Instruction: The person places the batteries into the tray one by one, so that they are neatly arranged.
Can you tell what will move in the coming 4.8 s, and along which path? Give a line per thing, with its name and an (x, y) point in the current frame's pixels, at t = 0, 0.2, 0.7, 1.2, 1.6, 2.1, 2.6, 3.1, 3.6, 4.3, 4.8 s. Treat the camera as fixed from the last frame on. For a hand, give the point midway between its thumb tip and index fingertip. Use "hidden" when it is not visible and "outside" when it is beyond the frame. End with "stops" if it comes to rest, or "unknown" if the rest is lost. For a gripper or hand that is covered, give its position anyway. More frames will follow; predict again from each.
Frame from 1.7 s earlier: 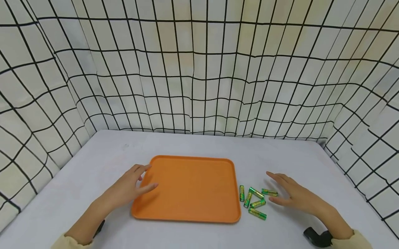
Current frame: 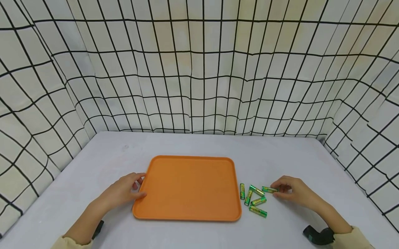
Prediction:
green and gold battery: (270, 190) (270, 189) (270, 189) (270, 189) (271, 189) (269, 186) (267, 185) (261, 184) (258, 184) (251, 181) (242, 177)
right hand: (264, 191) (264, 190) (264, 190) (265, 189) (265, 189) (263, 186) (261, 185) (256, 185) (253, 184) (245, 184) (237, 178)

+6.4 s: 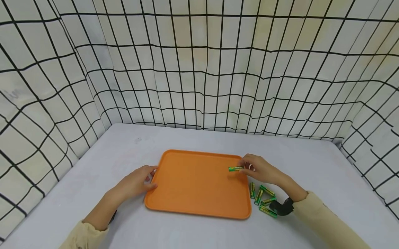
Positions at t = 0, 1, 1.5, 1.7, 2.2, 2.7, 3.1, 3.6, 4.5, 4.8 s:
green and gold battery: (236, 169) (233, 163) (232, 162) (231, 162) (228, 160) (226, 159) (223, 158) stops
right hand: (232, 170) (229, 165) (227, 162) (226, 162) (224, 161) (221, 160) (218, 159) stops

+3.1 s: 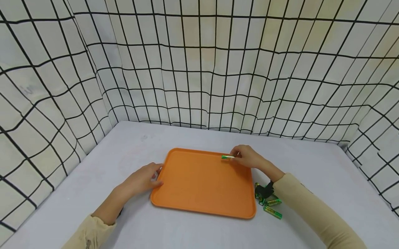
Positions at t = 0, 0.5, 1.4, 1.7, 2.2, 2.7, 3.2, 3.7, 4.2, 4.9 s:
right hand: (224, 158) (222, 158) (222, 158) (222, 159) (222, 159) (222, 159) (224, 158) (225, 158) (228, 160) (233, 164)

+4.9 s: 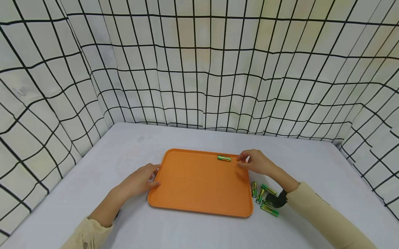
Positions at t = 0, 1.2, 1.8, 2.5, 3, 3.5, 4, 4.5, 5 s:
green and gold battery: (269, 190) (269, 190) (269, 190) (269, 190) (269, 190) (270, 190) (269, 188) (266, 184) (264, 181)
right hand: (230, 163) (240, 170) (245, 173) (254, 181) (256, 186) (257, 188) (258, 188) (256, 184) (254, 181)

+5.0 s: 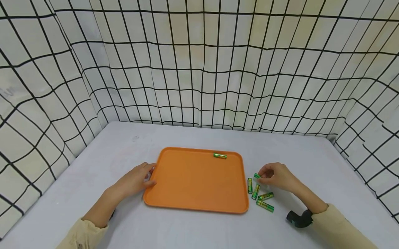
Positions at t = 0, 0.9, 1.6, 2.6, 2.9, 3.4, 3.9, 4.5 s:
green and gold battery: (260, 178) (253, 173) (244, 170) (233, 167) (231, 165) (228, 164) (226, 162) (223, 160)
right hand: (250, 178) (243, 173) (235, 171) (225, 167) (223, 166) (220, 165) (218, 163) (214, 160)

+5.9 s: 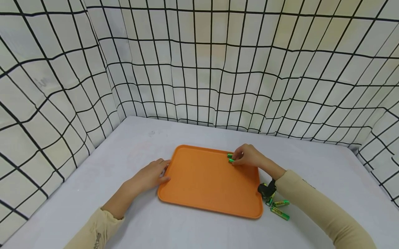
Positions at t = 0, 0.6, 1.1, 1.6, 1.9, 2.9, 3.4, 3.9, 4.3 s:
right hand: (225, 162) (226, 163) (228, 164) (231, 166) (233, 167) (237, 169) (242, 170) (247, 172) (251, 175)

